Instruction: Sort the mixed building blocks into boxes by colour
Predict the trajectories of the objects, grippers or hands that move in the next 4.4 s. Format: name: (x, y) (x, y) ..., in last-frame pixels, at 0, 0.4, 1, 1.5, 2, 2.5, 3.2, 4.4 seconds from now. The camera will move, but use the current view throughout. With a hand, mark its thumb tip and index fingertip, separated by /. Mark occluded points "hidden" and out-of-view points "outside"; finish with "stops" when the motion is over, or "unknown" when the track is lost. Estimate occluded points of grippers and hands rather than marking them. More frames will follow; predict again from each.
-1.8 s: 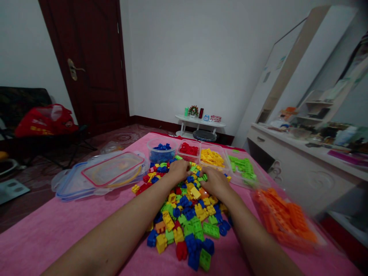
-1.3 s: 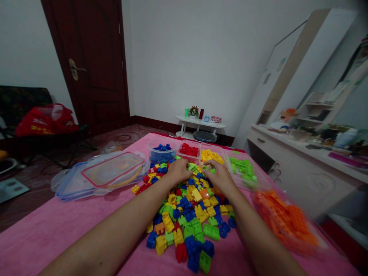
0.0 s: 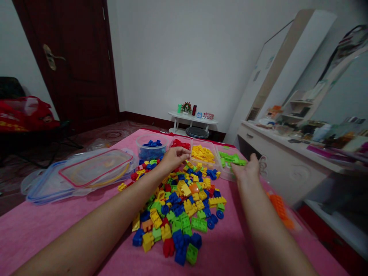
bunch of red blocks: hidden hidden hidden hidden hidden (173, 186) (189, 162) (194, 163)
left hand: (189, 156)/(190, 155) (183, 153)/(184, 152) (173, 173)/(178, 171) (178, 158)/(178, 159) (174, 154)/(173, 156) (161, 177)/(166, 173) (187, 163)/(185, 159) (171, 121)/(181, 132)
right hand: (252, 154)/(241, 149) (252, 151)/(242, 145) (192, 165)/(191, 165) (183, 171)/(179, 170) (170, 190)/(165, 186) (172, 189)/(169, 186) (191, 156)/(189, 158) (192, 151)/(190, 151)

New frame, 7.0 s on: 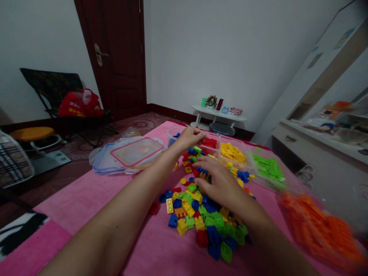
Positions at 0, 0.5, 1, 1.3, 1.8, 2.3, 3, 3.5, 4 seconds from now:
pile of mixed building blocks: (201, 202) (219, 185) (219, 187) (226, 184) (215, 193) stops
bunch of red blocks: hidden hidden hidden hidden (214, 164) (220, 162) (220, 157) (219, 157) (220, 150)
left hand: (205, 135)/(206, 141) (204, 131)/(206, 136) (202, 131)/(204, 135) (207, 145)/(207, 149) (190, 155)/(193, 154) (189, 161)/(192, 158) (191, 169)/(196, 164) (197, 163)/(200, 159) (216, 150)/(221, 149)
right hand: (196, 182)/(191, 170) (190, 201)/(179, 191) (155, 206)/(157, 197) (187, 179)/(186, 173) (217, 170)/(214, 165) (224, 167)/(224, 167) (223, 162)/(223, 162) (221, 163)/(221, 162) (225, 153)/(225, 151)

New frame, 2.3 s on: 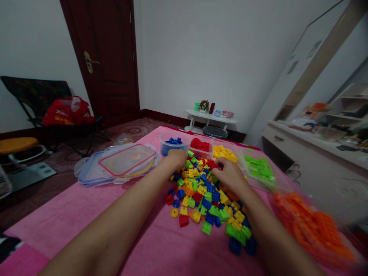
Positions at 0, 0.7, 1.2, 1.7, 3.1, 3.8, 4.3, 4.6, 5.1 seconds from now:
bunch of red blocks: (212, 165) (211, 160) (210, 160) (211, 153) hidden hidden hidden hidden hidden
bunch of yellow blocks: hidden hidden hidden hidden hidden hidden (206, 174) (208, 171) (212, 166)
left hand: (181, 166)/(184, 162) (184, 174)/(189, 168) (189, 167)/(193, 163) (207, 153)/(211, 152) (217, 137)/(211, 131) (194, 175)/(197, 172) (189, 178)/(196, 175) (189, 176)/(196, 174) (191, 169)/(197, 166)
right hand: (215, 170)/(215, 170) (214, 165)/(214, 165) (213, 166)/(213, 165) (215, 156)/(215, 154) (251, 145)/(247, 143) (206, 182)/(197, 174) (208, 178)/(204, 174) (205, 191)/(205, 188) (207, 168)/(210, 174)

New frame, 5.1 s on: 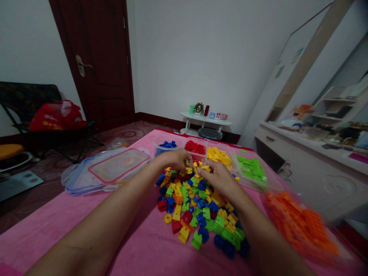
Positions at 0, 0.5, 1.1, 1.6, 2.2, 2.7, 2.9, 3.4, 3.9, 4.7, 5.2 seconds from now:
bunch of yellow blocks: (205, 169) (205, 163) (210, 164) (216, 162) hidden hidden hidden hidden hidden hidden hidden
left hand: (185, 172)/(191, 169) (202, 159)/(204, 155) (207, 154)/(208, 151) (210, 156)/(215, 149) (186, 161)/(191, 160) (184, 169)/(187, 166) (182, 166)/(188, 163) (187, 173)/(196, 171) (183, 171)/(192, 175) (182, 178)/(190, 177) (191, 166)/(190, 165)
right hand: (199, 171)/(203, 176) (210, 158)/(205, 158) (211, 160)/(210, 159) (219, 155)/(213, 156) (236, 137)/(229, 144) (201, 196)/(201, 188) (206, 194)/(200, 189) (210, 175)/(202, 168) stops

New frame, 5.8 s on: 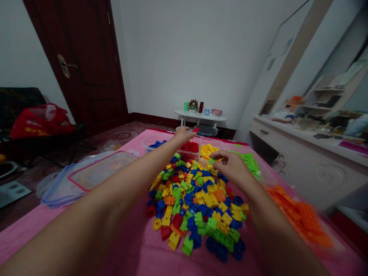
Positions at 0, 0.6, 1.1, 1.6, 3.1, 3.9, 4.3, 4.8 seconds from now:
bunch of green blocks: hidden (202, 177) (188, 164) (200, 161) hidden hidden hidden hidden
left hand: (196, 134)/(192, 131) (182, 164)/(185, 161) (178, 164)/(182, 164) (199, 162)/(198, 159) (183, 149)/(187, 146) (176, 159)/(178, 158) (182, 161)/(180, 158) (181, 168)/(182, 168)
right hand: (215, 165)/(209, 158) (199, 182)/(197, 175) (201, 163)/(203, 166) (206, 154)/(202, 156) (241, 140)/(243, 140) (238, 188)/(232, 181) (237, 202)/(231, 192) (207, 182)/(205, 179)

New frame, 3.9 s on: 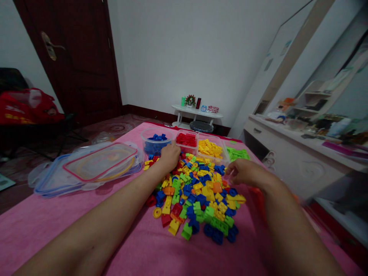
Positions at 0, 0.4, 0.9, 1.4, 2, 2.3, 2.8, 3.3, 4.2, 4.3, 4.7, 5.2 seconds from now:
pile of mixed building blocks: (194, 195) (194, 195) (194, 195) (194, 195) (194, 195) (194, 195) (194, 195) (197, 184) (199, 193) (199, 194) (200, 197) (200, 197)
bunch of blue blocks: hidden hidden (207, 172) (206, 168) (205, 162) (196, 164) (179, 127) hidden hidden hidden hidden hidden
left hand: (175, 152)/(177, 152) (181, 155)/(179, 152) (181, 161)/(182, 161) (189, 176)/(194, 177) (198, 162)/(200, 163) (201, 150)/(206, 156) (185, 125)/(185, 124) (173, 133)/(173, 132) unknown
right hand: (234, 181)/(228, 174) (232, 193)/(227, 184) (205, 175)/(203, 172) (201, 172)/(202, 174) (203, 166)/(204, 167) (198, 158)/(198, 152) (203, 152)/(201, 150) (150, 224)/(145, 193) (212, 170)/(211, 172) (211, 173)/(209, 173) (208, 175)/(204, 169) (199, 184)/(200, 174)

